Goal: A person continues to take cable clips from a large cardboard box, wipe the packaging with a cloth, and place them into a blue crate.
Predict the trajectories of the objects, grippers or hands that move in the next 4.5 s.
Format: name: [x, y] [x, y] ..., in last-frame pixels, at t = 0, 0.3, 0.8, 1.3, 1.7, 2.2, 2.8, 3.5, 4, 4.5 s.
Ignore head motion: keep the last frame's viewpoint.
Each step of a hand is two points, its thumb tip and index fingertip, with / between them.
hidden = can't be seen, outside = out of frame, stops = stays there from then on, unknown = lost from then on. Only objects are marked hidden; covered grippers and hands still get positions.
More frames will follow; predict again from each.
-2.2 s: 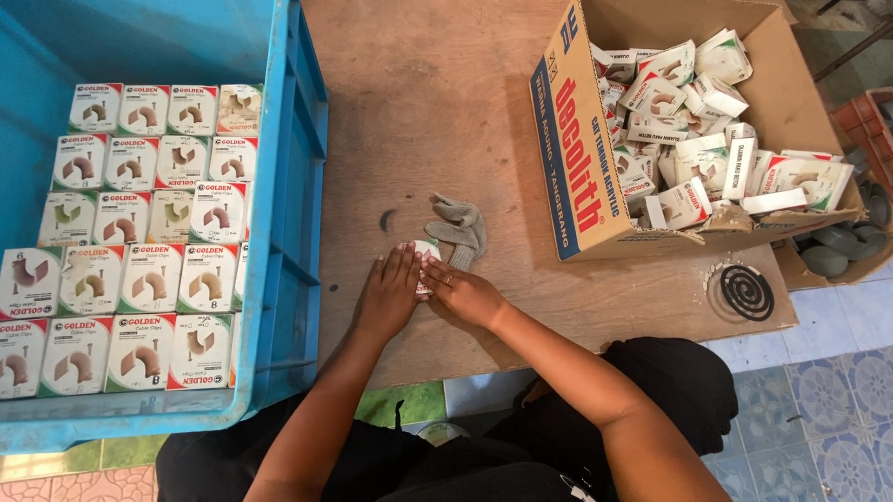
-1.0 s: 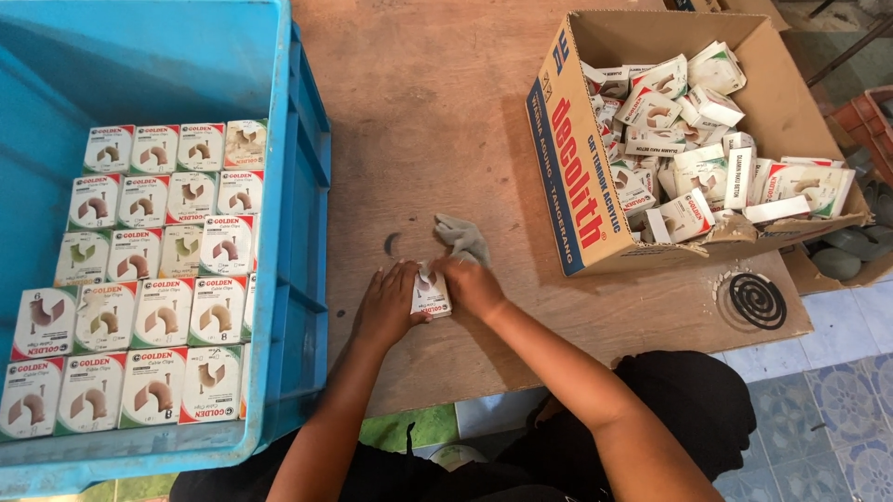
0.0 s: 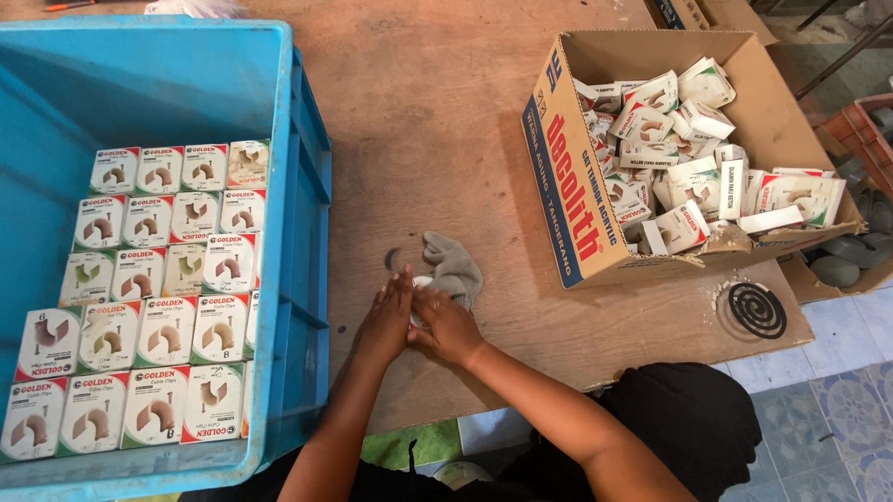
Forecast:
small white Golden cable clip box: [420, 301] [420, 301] [425, 305] [422, 303] [419, 303] [429, 307] [430, 307] [449, 316] [442, 300] [312, 245]
left hand: [414, 339]/[408, 268] [413, 339]/[409, 268] [421, 340]/[411, 272] [416, 336]/[409, 271] [418, 347]/[409, 270] [422, 339]/[414, 281] [421, 340]/[419, 286] [441, 355]/[437, 296] [433, 353]/[418, 278] [291, 315]/[258, 207]
right hand: [403, 337]/[408, 299] [401, 337]/[405, 298] [426, 349]/[420, 312] [415, 359]/[414, 324] [405, 348]/[408, 311] [429, 345]/[424, 272] [437, 341]/[423, 280] [464, 352]/[447, 294] [469, 346]/[442, 272] [328, 297]/[284, 200]

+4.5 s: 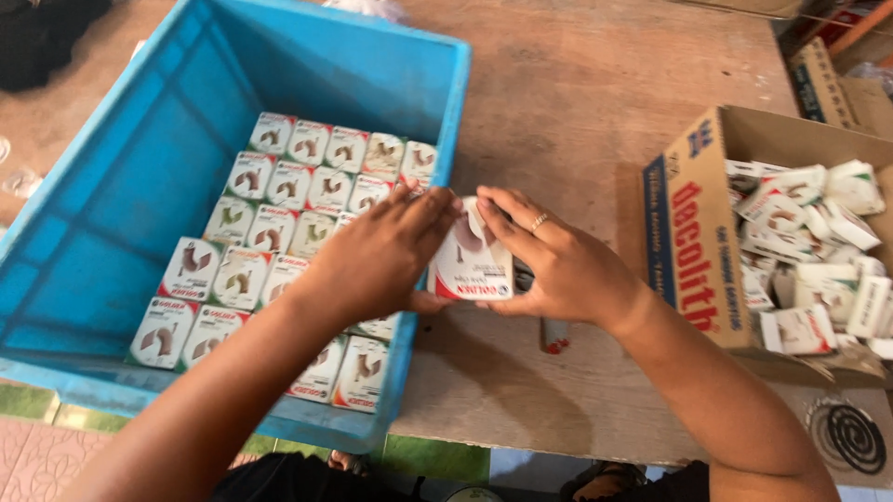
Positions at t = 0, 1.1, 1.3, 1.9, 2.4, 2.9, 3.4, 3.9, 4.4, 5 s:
small white Golden cable clip box: [473, 252] [312, 225] [312, 231] stops
left hand: [447, 313]/[450, 209] [283, 246]/[302, 197] [289, 258]/[306, 210] [284, 251]/[297, 222] [294, 252]/[305, 230] [296, 208]/[288, 123] [526, 332]/[554, 228] [540, 384]/[542, 327] [613, 351]/[620, 281] [779, 295]/[794, 237]
right hand: [485, 306]/[481, 210] [312, 256]/[306, 180] [308, 262]/[301, 184] [325, 252]/[306, 201] [298, 253]/[289, 186] [300, 225]/[279, 99] [533, 353]/[553, 230] [538, 395]/[534, 320] [615, 366]/[628, 277] [804, 310]/[821, 224]

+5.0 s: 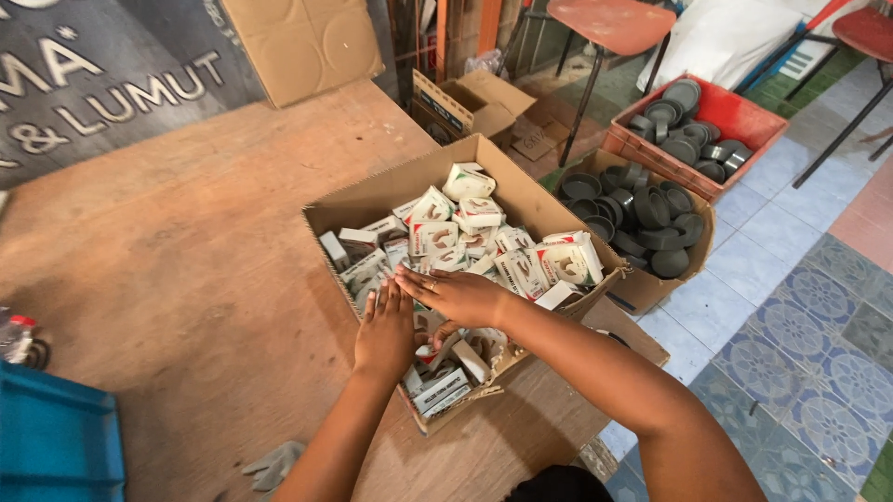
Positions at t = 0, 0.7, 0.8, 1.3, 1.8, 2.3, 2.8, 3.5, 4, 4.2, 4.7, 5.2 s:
small white Golden cable clip box: [427, 332] [436, 337] [435, 338] [430, 302] [312, 416] outside outside stops
grey glove used as wiping cloth: [276, 467] [276, 467] [276, 467] [276, 467] [276, 467] [276, 467] [276, 467] [247, 501] outside outside stops
left hand: [429, 341]/[404, 288] [438, 372]/[412, 318] [438, 362]/[413, 320] [430, 339]/[416, 277] [304, 466]/[281, 391] outside outside outside outside outside outside outside
right hand: [437, 354]/[398, 277] [450, 366]/[408, 303] [446, 367]/[406, 303] [432, 349]/[408, 260] [324, 458]/[268, 380] outside outside [289, 478]/[258, 486] outside outside outside outside

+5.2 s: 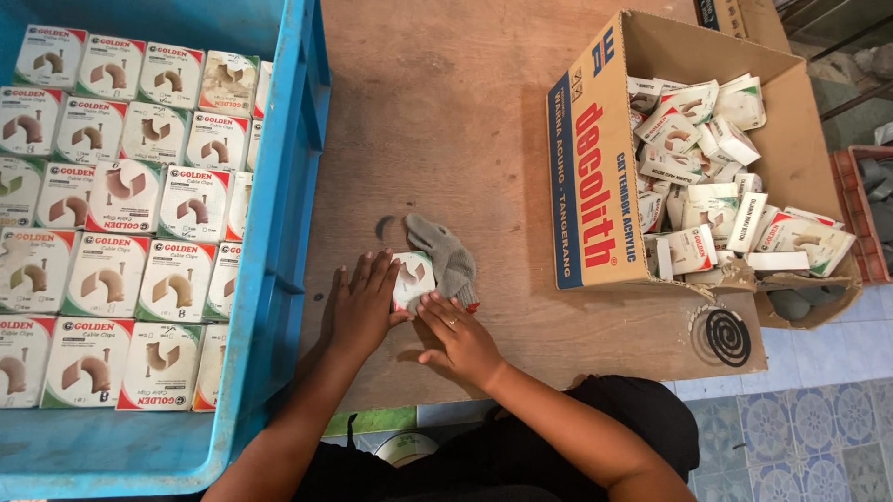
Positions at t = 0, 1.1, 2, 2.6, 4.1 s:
right hand: [417, 365]/[417, 310] [378, 328]/[392, 278] [392, 326]/[404, 270] [392, 307]/[408, 259] [401, 355]/[406, 301]

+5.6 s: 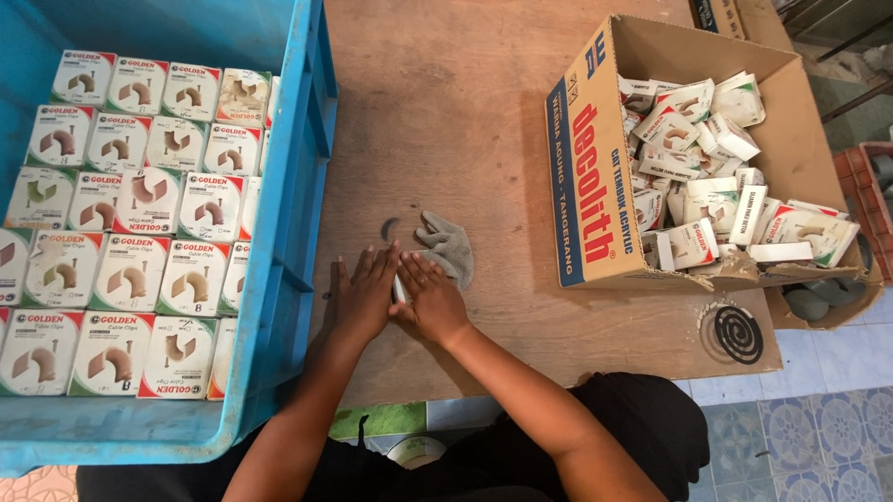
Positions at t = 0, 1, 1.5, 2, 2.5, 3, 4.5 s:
right hand: [387, 313]/[397, 265] [406, 327]/[411, 273] [411, 340]/[414, 288] [406, 353]/[399, 305] [424, 346]/[412, 313] [418, 341]/[408, 307] [402, 313]/[410, 264]

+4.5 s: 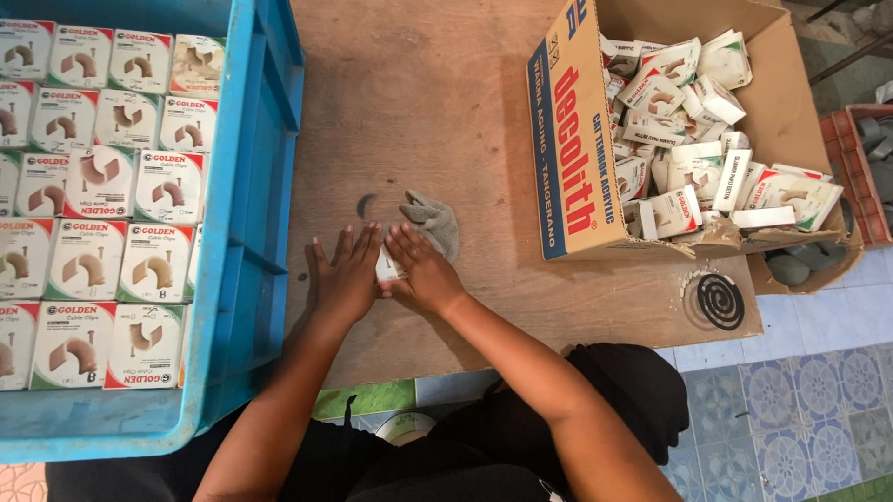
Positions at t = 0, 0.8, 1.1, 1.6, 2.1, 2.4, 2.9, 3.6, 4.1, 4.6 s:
right hand: [380, 289]/[387, 239] [382, 299]/[384, 249] [405, 319]/[395, 284] [400, 309]/[391, 283] [365, 287]/[373, 235] [373, 281]/[379, 235] [383, 283]/[390, 238] [387, 302]/[391, 257] [378, 290]/[380, 248] [371, 309]/[373, 262]

